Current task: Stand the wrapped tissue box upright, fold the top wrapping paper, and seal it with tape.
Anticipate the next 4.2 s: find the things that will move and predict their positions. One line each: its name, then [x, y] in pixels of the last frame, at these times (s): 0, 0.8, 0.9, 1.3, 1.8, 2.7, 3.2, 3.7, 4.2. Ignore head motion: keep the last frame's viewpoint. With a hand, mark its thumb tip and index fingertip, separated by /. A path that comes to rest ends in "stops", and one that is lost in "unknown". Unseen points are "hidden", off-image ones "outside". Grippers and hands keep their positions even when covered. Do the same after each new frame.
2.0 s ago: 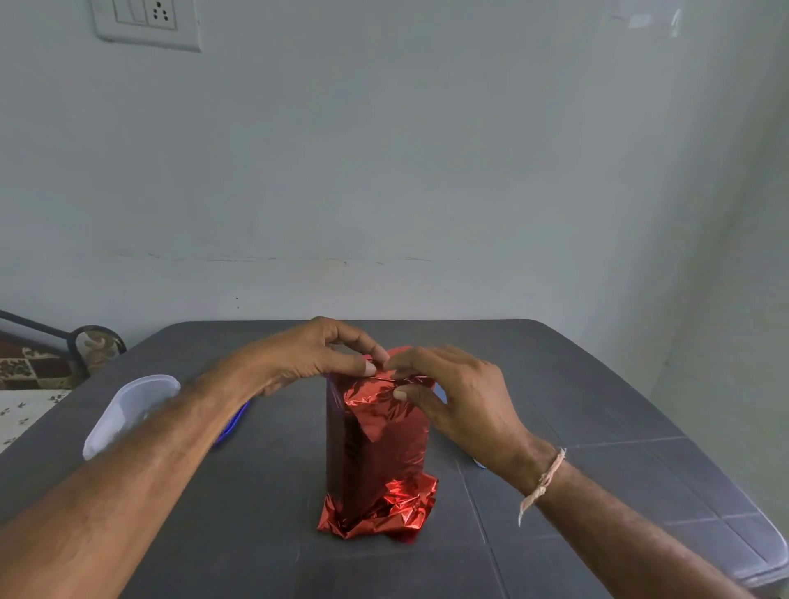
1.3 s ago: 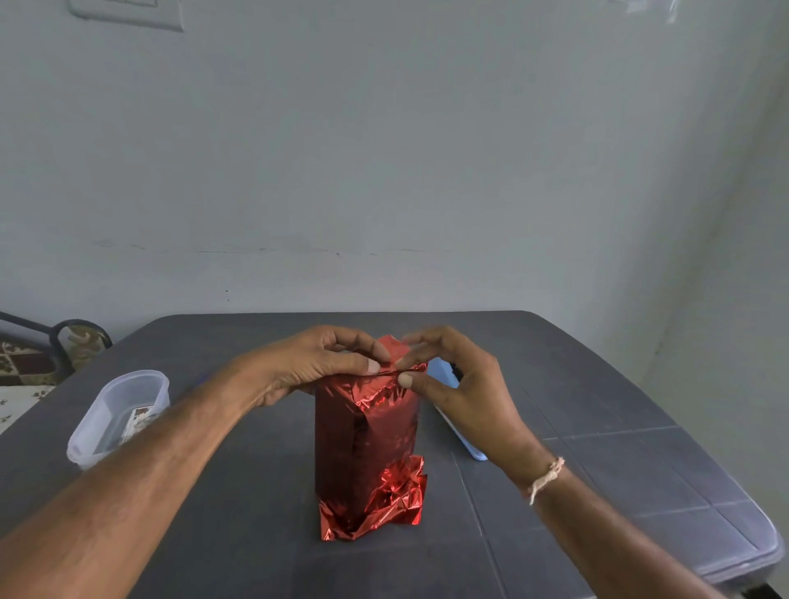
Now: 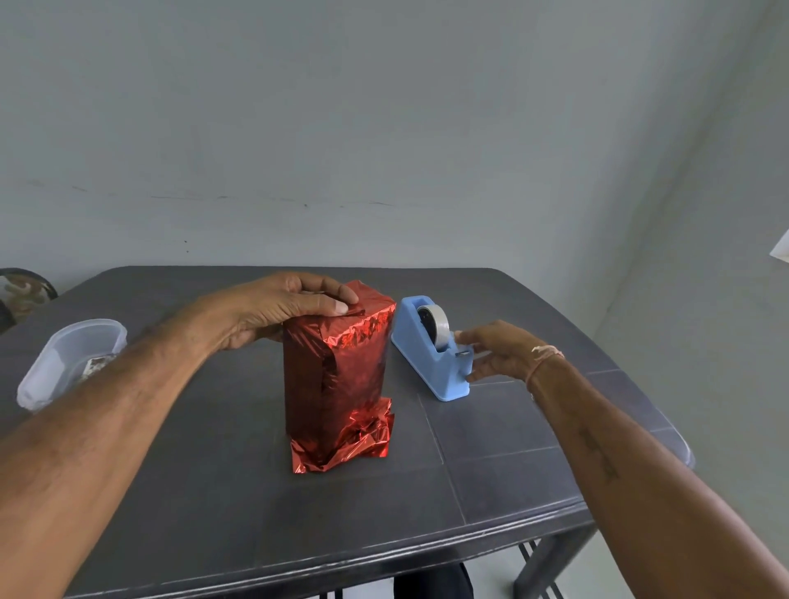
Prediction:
strip of clear tape: hidden [460, 344] [460, 344] [463, 353] [466, 358] [459, 374] [451, 338] [361, 286] [362, 290]
right hand: [453, 345]/[457, 348] [471, 347]/[470, 355] [468, 344]/[469, 355] [467, 358]/[470, 368] [462, 364]/[460, 373] [454, 379]/[455, 389] [454, 339]/[441, 352] [359, 282]/[389, 300] [368, 295]/[378, 306]

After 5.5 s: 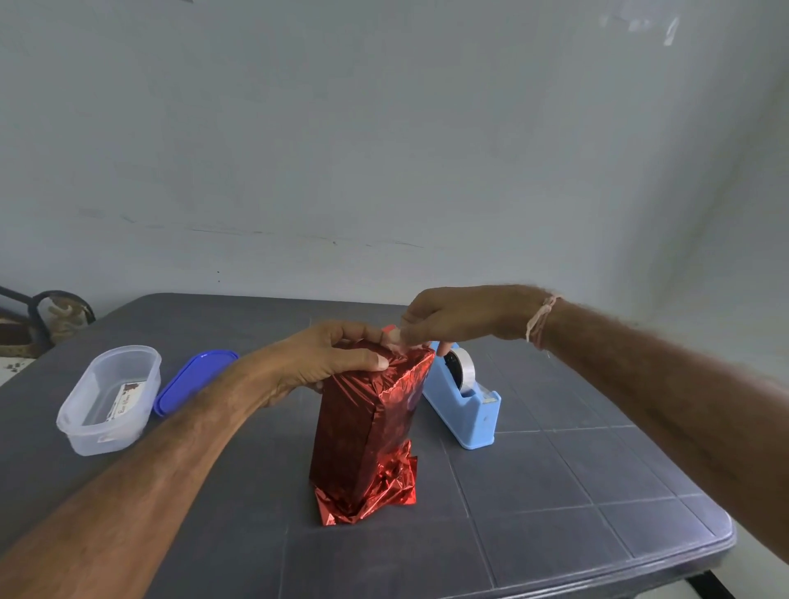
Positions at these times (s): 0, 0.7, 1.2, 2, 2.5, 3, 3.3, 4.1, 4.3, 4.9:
tissue box wrapped in red foil paper: [367, 426] [361, 431] [356, 434] [354, 434] [358, 435] [355, 436] [356, 436] [358, 434] stops
strip of clear tape: [393, 336] [394, 346] [389, 342] [384, 348] [386, 353] [383, 354] [383, 353] [393, 355] stops
right hand: [383, 336]/[405, 355] [393, 350]/[416, 358] [394, 344]/[413, 352] [382, 352]/[408, 361] [378, 354]/[417, 361] [378, 349]/[414, 358] [385, 353]/[424, 360] [391, 356]/[405, 369] [396, 357]/[409, 372] [405, 355]/[402, 381]

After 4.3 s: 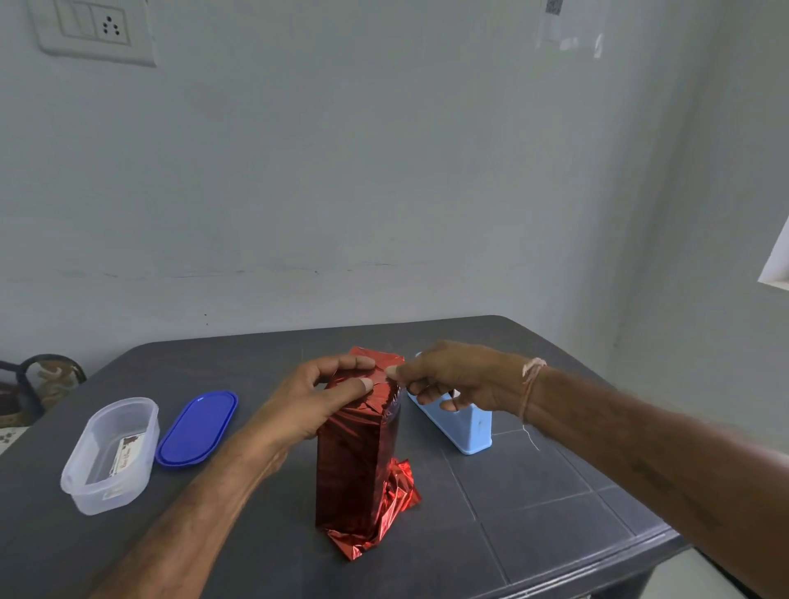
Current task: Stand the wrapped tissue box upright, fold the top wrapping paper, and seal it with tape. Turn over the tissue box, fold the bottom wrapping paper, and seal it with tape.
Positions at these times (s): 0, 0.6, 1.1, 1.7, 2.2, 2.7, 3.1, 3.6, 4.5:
strip of clear tape: [385, 372] [384, 372] [385, 374] [386, 374] [382, 370] [369, 364] hidden hidden hidden
left hand: [372, 375]/[376, 361] [370, 375]/[376, 352] [367, 377]/[376, 364] [364, 376]/[375, 364] [351, 364]/[375, 362] [350, 397]/[340, 393] [360, 387]/[353, 390] [359, 442]/[340, 393] [310, 413]/[331, 416]
right hand: [385, 374]/[399, 386] [393, 371]/[393, 396] [392, 375]/[406, 404] [395, 376]/[401, 402] [385, 414]/[396, 374] [372, 423]/[381, 377] [381, 405]/[380, 369] [412, 396]/[391, 405] [395, 401]/[389, 384]

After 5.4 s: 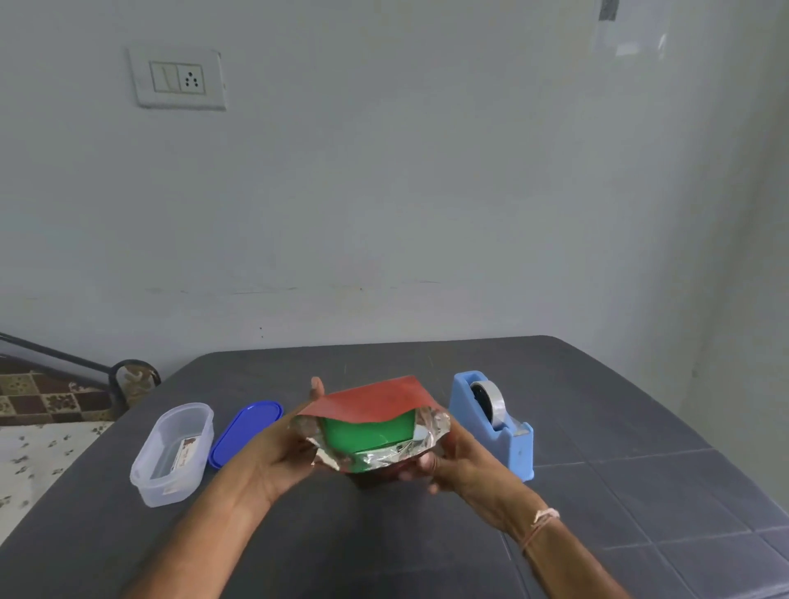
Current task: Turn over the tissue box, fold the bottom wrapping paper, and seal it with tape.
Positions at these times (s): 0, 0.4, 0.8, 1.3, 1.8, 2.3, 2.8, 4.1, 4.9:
tissue box wrapped in red foil paper: [374, 427] [387, 427] [384, 435] [389, 442] [390, 440] [387, 430] [387, 427] [388, 435] [381, 438]
left hand: [322, 413]/[341, 385] [373, 413]/[363, 387] [381, 423]/[350, 384] [425, 415]/[391, 345] [465, 399]/[434, 365] [423, 340]/[429, 303] [398, 282]/[401, 278] [390, 441]/[369, 389] [391, 442]/[361, 375]
right hand: [409, 456]/[411, 408] [413, 423]/[421, 413] [419, 408]/[419, 394] [396, 427]/[411, 387] [400, 427]/[414, 388] [400, 433]/[416, 389] [404, 432]/[415, 392] [355, 290]/[367, 303] [345, 349]/[403, 364]

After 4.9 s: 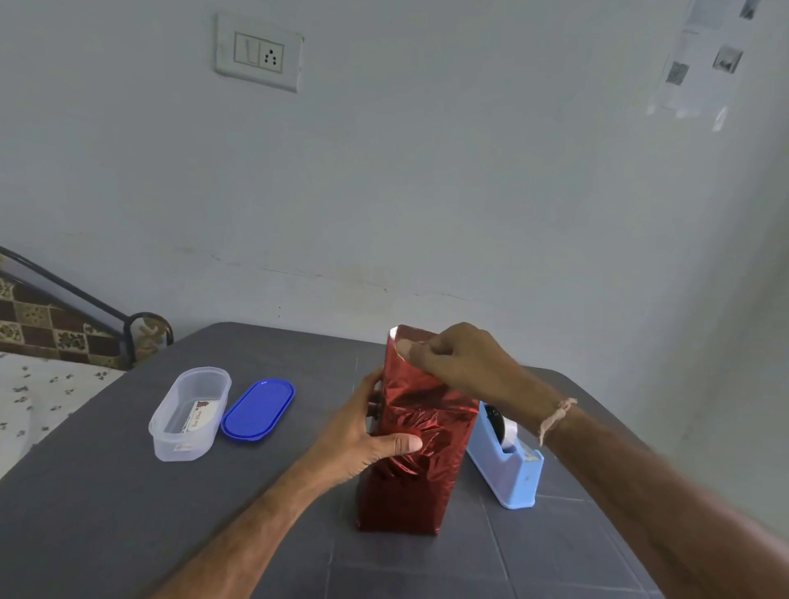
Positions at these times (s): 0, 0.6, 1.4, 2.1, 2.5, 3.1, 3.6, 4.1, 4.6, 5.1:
tissue box wrapped in red foil paper: [415, 437] [417, 440] [424, 447] stops
left hand: [421, 443]/[398, 372] [374, 354]/[411, 369] [414, 359]/[414, 369] [408, 363]/[406, 365] [427, 356]/[422, 352] [427, 365]/[412, 356] [433, 355]/[425, 360] [425, 403]/[429, 382] [419, 401]/[426, 379] [426, 402]/[433, 378]
right hand: [399, 345]/[454, 370] [423, 375]/[457, 399] [439, 386]/[450, 407] [443, 401]/[459, 415] [438, 406]/[457, 418] [436, 402]/[447, 373] [436, 402]/[426, 387] [434, 403]/[428, 383] [432, 404]/[428, 383] [438, 401]/[434, 381]

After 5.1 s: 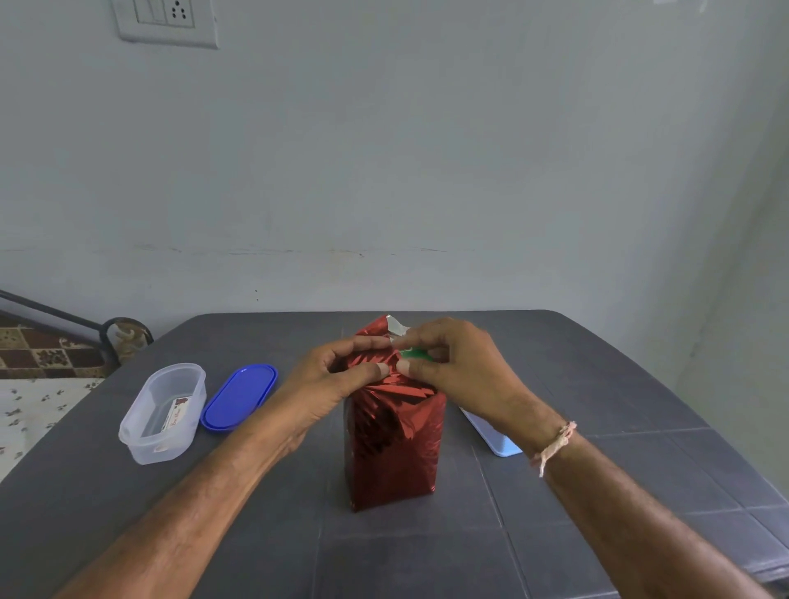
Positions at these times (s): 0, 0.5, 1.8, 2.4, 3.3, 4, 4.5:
right hand: [400, 365]/[394, 344] [482, 325]/[475, 316] [516, 395]/[513, 398] [518, 407]/[516, 413] [522, 418]/[521, 422] [520, 417]/[512, 425] [514, 427]/[511, 437]

